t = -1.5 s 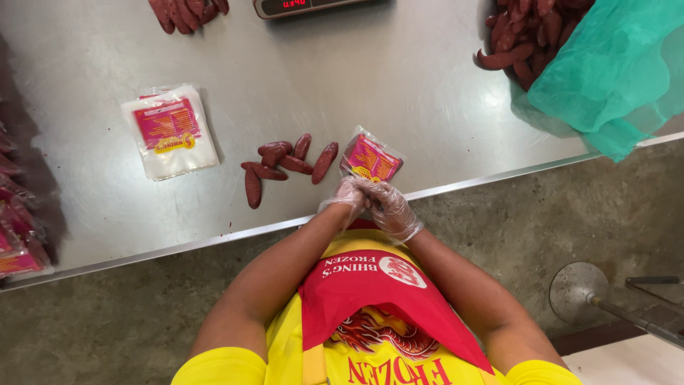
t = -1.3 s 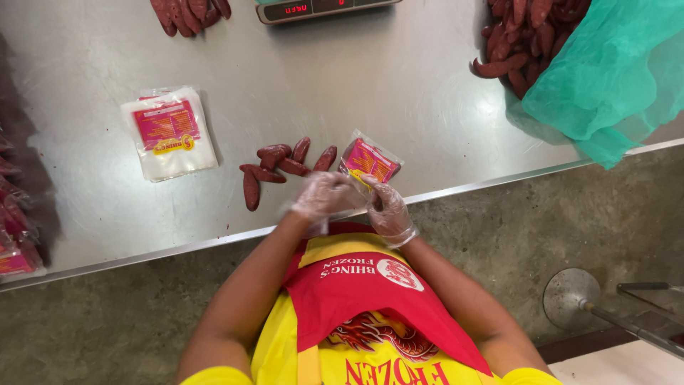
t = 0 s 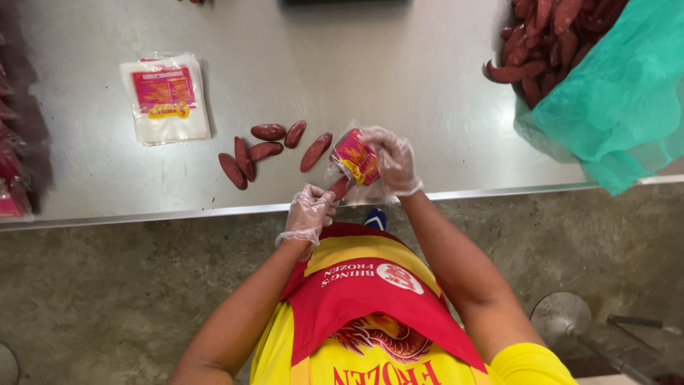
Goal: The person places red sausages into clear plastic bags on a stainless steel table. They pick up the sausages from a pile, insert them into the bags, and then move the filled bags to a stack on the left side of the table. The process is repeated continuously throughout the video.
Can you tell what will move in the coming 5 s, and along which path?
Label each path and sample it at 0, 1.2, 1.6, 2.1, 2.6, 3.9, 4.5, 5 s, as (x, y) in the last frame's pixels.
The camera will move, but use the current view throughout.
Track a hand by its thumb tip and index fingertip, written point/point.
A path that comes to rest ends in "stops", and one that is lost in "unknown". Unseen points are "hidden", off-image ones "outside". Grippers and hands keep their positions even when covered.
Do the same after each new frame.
red sausage: (295, 134) (307, 130) (290, 133) (332, 184) hidden hidden hidden hidden
red sausage: (268, 132) (268, 132) (268, 132) (268, 132) (268, 132) (336, 175) hidden hidden
left hand: (332, 194)/(325, 198) (304, 149)/(308, 128) (296, 147)/(298, 133) (328, 193)/(320, 197) (330, 171)/(336, 167) (338, 182)/(331, 185) (346, 163)/(342, 162) (338, 189)/(336, 172)
right hand: (373, 144)/(364, 143) (372, 134)/(360, 130) (354, 168)/(363, 149) (353, 181)/(352, 163) (351, 183)/(349, 166) (350, 175)/(347, 167) (352, 176)/(348, 167) (346, 189)/(344, 184)

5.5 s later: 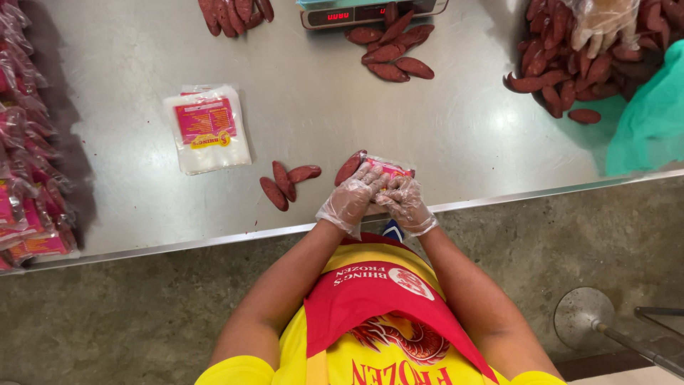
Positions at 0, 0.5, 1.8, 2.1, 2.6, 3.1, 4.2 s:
red sausage: (303, 173) (303, 173) (303, 173) (303, 173) (316, 176) (365, 201) hidden
red sausage: (284, 181) (284, 181) (284, 181) (284, 181) (284, 181) (284, 181) (337, 197)
left hand: (385, 206)/(386, 174) (312, 181)/(309, 162) (389, 194)/(392, 191) (308, 184)/(308, 166) (318, 167)/(304, 167) (361, 212)/(362, 195) (324, 215)/(320, 214)
right hand: (377, 201)/(377, 198) (392, 200)/(379, 176) (388, 206)/(384, 201) (386, 206)/(386, 196) (386, 202)/(384, 184) (378, 200)/(371, 184) (395, 207)/(394, 188)

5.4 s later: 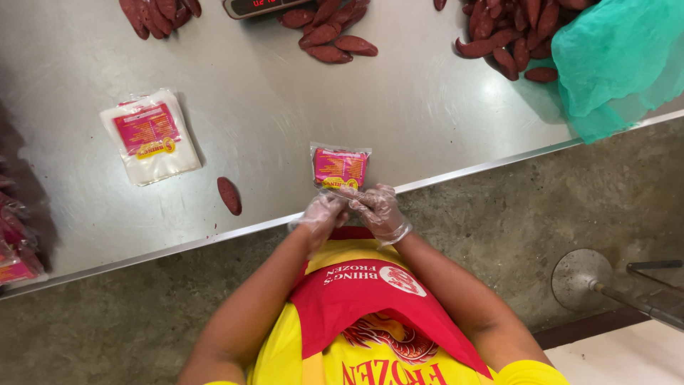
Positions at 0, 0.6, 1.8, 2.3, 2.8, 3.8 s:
clear plastic bag with pink label: (340, 171) (337, 171) (335, 172) (347, 173) (349, 183) (345, 153)
left hand: (347, 198)/(349, 204) (254, 207)/(242, 194) (311, 192)/(308, 187) (329, 197)/(325, 180) (323, 182)/(335, 172) (332, 156)/(334, 158)
right hand: (349, 206)/(343, 190) (335, 199)/(327, 180) (331, 204)/(313, 192) (364, 205)/(349, 178) (370, 178)/(369, 156) (362, 146)/(339, 139)

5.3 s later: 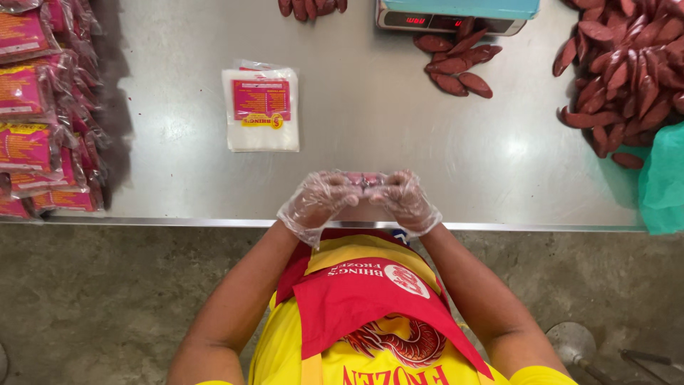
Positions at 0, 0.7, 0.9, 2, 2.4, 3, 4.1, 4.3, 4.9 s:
clear plastic bag with pink label: (363, 183) (362, 192) (373, 191) (344, 194) (259, 138) outside hidden hidden hidden
bunch of red sausages: (311, 7) (311, 7) (311, 7) (311, 7) (311, 7) (311, 7) outside outside (325, 55)
left hand: (356, 200)/(358, 194) (343, 163)/(336, 158) (360, 193)/(373, 172) (350, 206)/(343, 188) (260, 141)/(263, 122) outside outside outside (338, 51)/(322, 46)
right hand: (371, 199)/(374, 192) (379, 176)/(381, 176) (383, 177)/(384, 171) (355, 195)/(344, 173) (316, 134)/(313, 119) (295, 112)/(312, 83) (289, 100)/(305, 76) (291, 104)/(310, 79) (360, 92)/(370, 75)

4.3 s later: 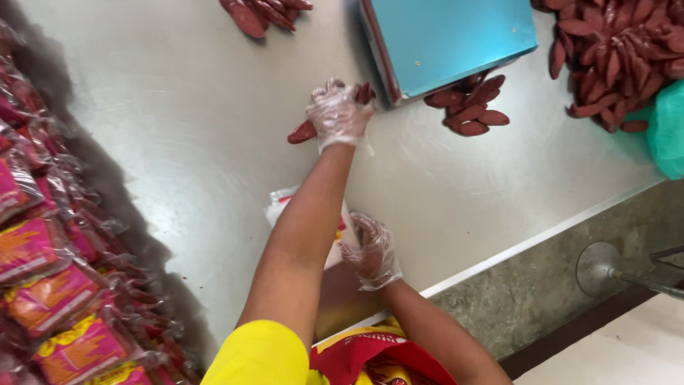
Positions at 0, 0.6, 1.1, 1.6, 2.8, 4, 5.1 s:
clear plastic bag with pink label: (337, 230) (337, 230) (337, 230) (305, 241) (325, 326) (389, 298) (435, 207)
bunch of red sausages: (340, 109) (374, 210) (403, 266) (407, 300) (396, 293) stops
left hand: (375, 101)/(359, 94) (365, 179)/(342, 174) (389, 242)/(379, 234) (328, 256)/(317, 254) (322, 313)/(321, 302) (370, 279)/(375, 269) (350, 292)/(340, 273)
right hand: (342, 245)/(353, 219) (394, 201)/(400, 186) (401, 255)/(389, 241) (404, 284)/(390, 264) (357, 315)/(345, 301) (384, 287)/(400, 286) (431, 219)/(423, 215)

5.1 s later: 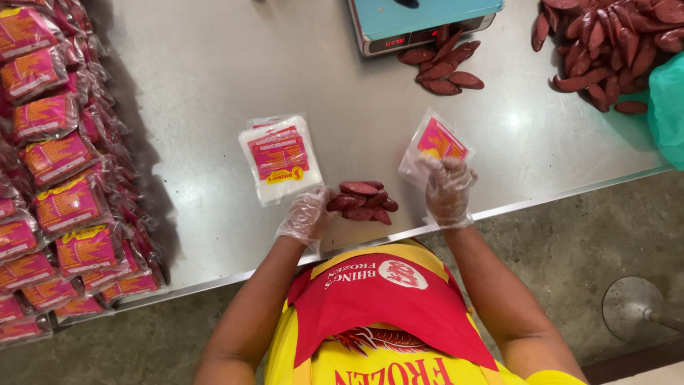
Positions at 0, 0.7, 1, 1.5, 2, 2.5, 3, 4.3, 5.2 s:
clear plastic bag with pink label: (436, 150) (444, 180) (449, 181) (434, 180) (429, 184) (438, 181) (429, 178) (420, 179) (415, 179)
red sausage: hidden (391, 227) (423, 214) hidden hidden hidden hidden hidden hidden
left hand: (338, 213)/(334, 195) (394, 232)/(394, 233) (423, 222)/(426, 209) (398, 200)/(390, 202) (392, 195)/(388, 197) (375, 217)/(383, 203) (391, 201)/(392, 201) (343, 204)/(339, 199) (337, 212)/(335, 204)
right hand: (431, 163)/(421, 153) (423, 187)/(434, 183) (435, 195)/(433, 179) (409, 199)/(407, 182) (406, 201)/(403, 186) (415, 196)/(418, 174) (416, 194)/(415, 174) (415, 196)/(409, 173) (411, 195)/(407, 174)

